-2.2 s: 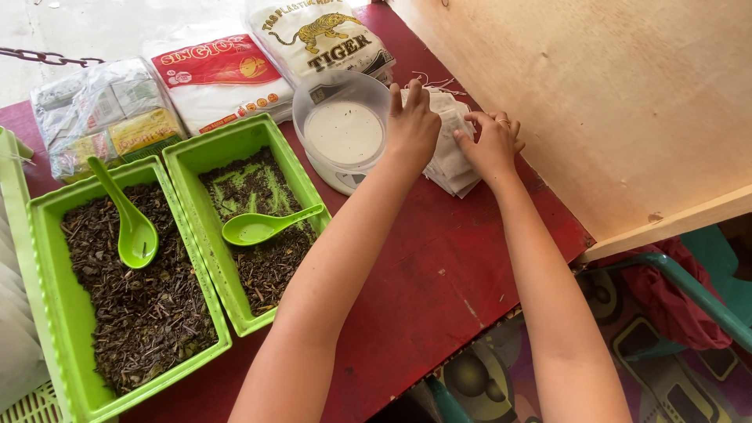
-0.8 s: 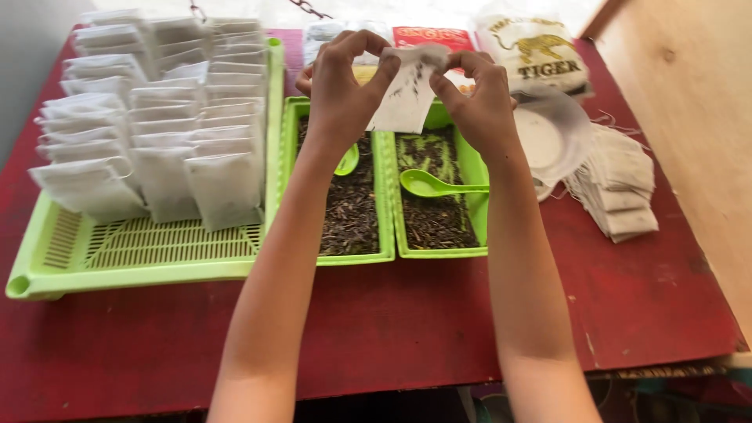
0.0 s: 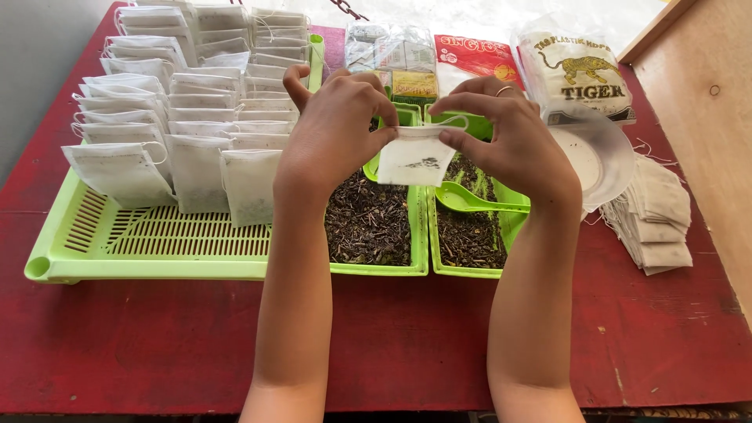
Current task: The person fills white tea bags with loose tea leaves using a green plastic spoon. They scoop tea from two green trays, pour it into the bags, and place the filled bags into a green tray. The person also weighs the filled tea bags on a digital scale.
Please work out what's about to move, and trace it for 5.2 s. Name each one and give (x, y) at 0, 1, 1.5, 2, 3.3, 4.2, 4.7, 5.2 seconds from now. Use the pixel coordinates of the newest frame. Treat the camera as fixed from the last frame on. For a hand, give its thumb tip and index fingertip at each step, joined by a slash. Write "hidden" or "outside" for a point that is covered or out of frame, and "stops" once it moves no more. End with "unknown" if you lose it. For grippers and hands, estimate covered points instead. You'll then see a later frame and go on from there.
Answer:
white drawstring tea bag: (416, 155) (426, 158) (421, 161) (415, 145) (428, 150) (451, 113) (451, 124) (435, 140)
left hand: (397, 128)/(397, 136) (418, 136)/(419, 99) (422, 117)/(417, 118) (404, 109)/(406, 110) (442, 134)/(429, 118) (417, 126)/(409, 139) (441, 179)/(421, 158) (451, 188)/(438, 117)
right hand: (440, 135)/(433, 117) (426, 130)/(434, 123) (430, 130)/(431, 120) (440, 131)/(434, 106) (444, 133)/(458, 131) (480, 102)/(485, 94) (476, 114)/(480, 106) (463, 134)/(462, 119)

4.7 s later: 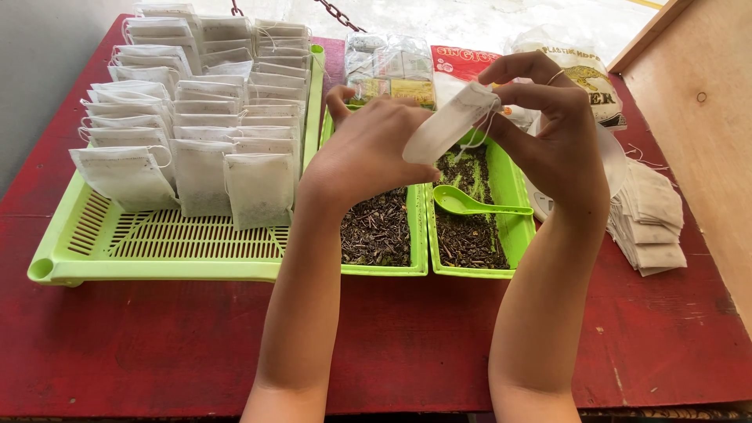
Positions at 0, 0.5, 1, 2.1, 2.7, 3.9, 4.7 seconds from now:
white drawstring tea bag: (448, 125) (432, 140) (408, 135) (417, 139) (420, 150) (421, 162) (438, 146)
green plastic spoon: (472, 204) (472, 204) (471, 205) (470, 169) (473, 176) (524, 169) (506, 124)
left hand: (439, 178)/(419, 157) (448, 186)/(434, 119) (380, 162)/(382, 150) (393, 153)/(390, 156) (378, 159)/(386, 164) (384, 173)/(390, 174) (429, 185)/(416, 159)
right hand: (471, 114)/(475, 106) (459, 133)/(458, 119) (491, 208)/(498, 197) (486, 163)/(480, 162) (501, 159)/(493, 161) (563, 130)/(554, 140) (550, 99)/(531, 117)

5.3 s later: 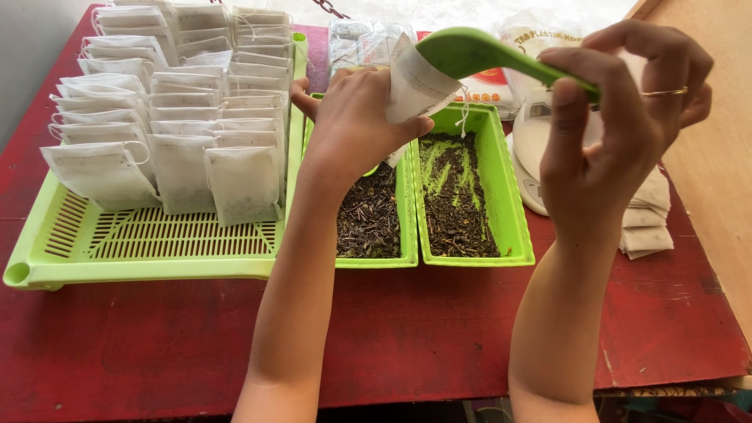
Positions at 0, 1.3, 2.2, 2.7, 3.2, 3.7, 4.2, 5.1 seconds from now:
white drawstring tea bag: (414, 92) (407, 89) (452, 91) (470, 63) (485, 53) (489, 54) (469, 91) (449, 154)
green plastic spoon: (493, 56) (463, 192) stops
left hand: (435, 123)/(400, 103) (416, 117)/(384, 107) (437, 108)/(427, 115) (443, 137)/(420, 124) (447, 121)/(428, 121) (446, 123)/(435, 135) (448, 148)/(443, 127) (460, 125)/(448, 121)
right hand: (570, 77)/(546, 62) (475, 144)/(474, 142) (466, 108)/(474, 87) (456, 121)/(464, 106) (471, 110)/(471, 104) (465, 115)/(465, 104) (475, 118)/(475, 87) (464, 122)/(480, 118)

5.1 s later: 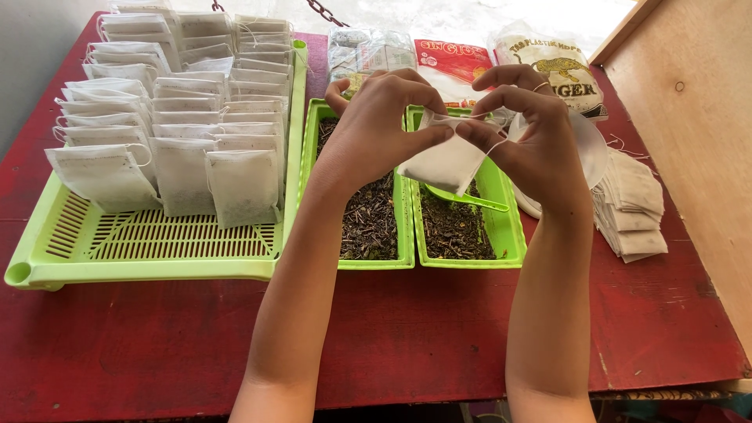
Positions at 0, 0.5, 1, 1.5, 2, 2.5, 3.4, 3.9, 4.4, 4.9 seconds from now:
white drawstring tea bag: (444, 157) (443, 155) (429, 134) (423, 135) (424, 134) (430, 153) (437, 146) (422, 125) stops
green plastic spoon: (462, 197) (462, 197) (462, 197) (462, 197) (462, 197) (462, 197) (462, 197) (456, 192) (454, 191) (467, 136)
left hand: (455, 129)/(443, 125) (455, 137)/(440, 100) (421, 105)/(419, 103) (414, 106)/(417, 103) (414, 104)/(418, 99) (443, 127)/(427, 122) (426, 172)/(424, 171) (389, 146)/(393, 154) stops
right hand: (459, 126)/(475, 122) (463, 127)/(475, 125) (529, 74)/(501, 110) (462, 144)/(452, 113) (454, 138)/(456, 111) (442, 140)/(464, 141) (467, 147)/(474, 124) (480, 209)/(487, 202) (479, 205)/(490, 200) (489, 127)/(502, 115)

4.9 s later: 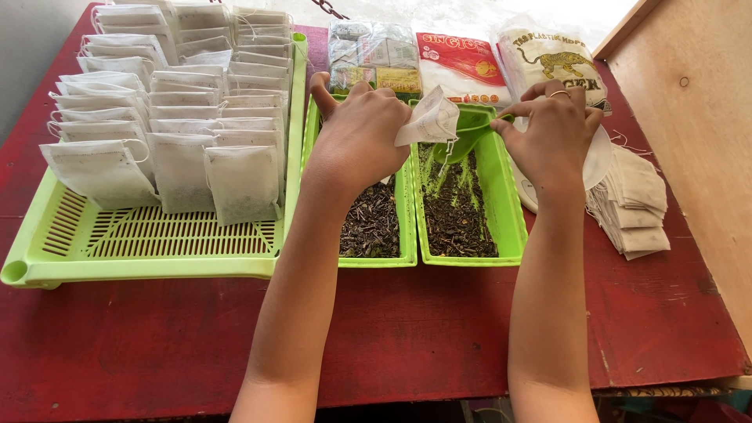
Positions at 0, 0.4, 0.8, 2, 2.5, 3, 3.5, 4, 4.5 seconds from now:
white drawstring tea bag: (427, 121) (426, 123) (426, 129) (424, 142) (420, 152) (416, 159) (417, 161) (427, 164) (424, 144)
green plastic spoon: (470, 133) (458, 158) (455, 210) (461, 204) (476, 187) (504, 154) (504, 153) (511, 129) (493, 103)
left hand: (396, 141)/(396, 148) (398, 145)/(396, 148) (397, 149)/(395, 151) (402, 158)/(396, 158) (395, 170)/(390, 164) (385, 185)/(385, 168) (384, 184)/(384, 169) (412, 192)/(393, 179) (429, 178)/(392, 168)
right hand: (492, 123)/(505, 111) (474, 144)/(477, 136) (465, 188)/(467, 187) (466, 175)/(462, 176) (495, 147)/(498, 156) (533, 116)/(532, 118) (541, 110)/(535, 122) (563, 87)/(552, 98) (544, 71)/(535, 86)

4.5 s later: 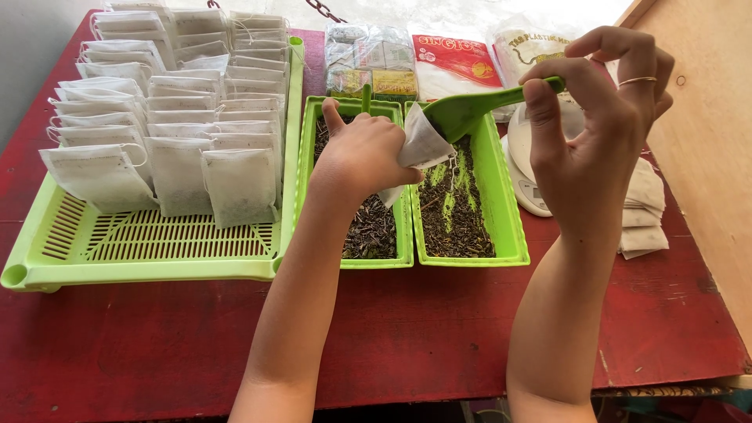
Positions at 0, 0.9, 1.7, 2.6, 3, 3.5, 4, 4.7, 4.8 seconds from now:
white drawstring tea bag: (419, 145) (408, 143) (420, 136) (448, 118) (450, 115) (461, 102) (464, 124) (450, 125) (447, 125)
green plastic spoon: (484, 103) (463, 185) (467, 220) stops
left hand: (425, 178)/(388, 169) (409, 168)/(378, 158) (427, 168)/(389, 163) (425, 151)/(395, 149) (433, 166)/(407, 154) (426, 149)/(410, 140) (435, 134)/(434, 117) (438, 108)/(433, 124) (436, 114)/(431, 122)
right hand: (532, 71)/(525, 86) (489, 142)/(490, 147) (453, 176)/(451, 150) (490, 94)/(481, 96) (493, 100)/(472, 72) (447, 138)/(450, 118) (443, 170)/(450, 136) (456, 143)/(458, 111) (456, 141)/(453, 98)

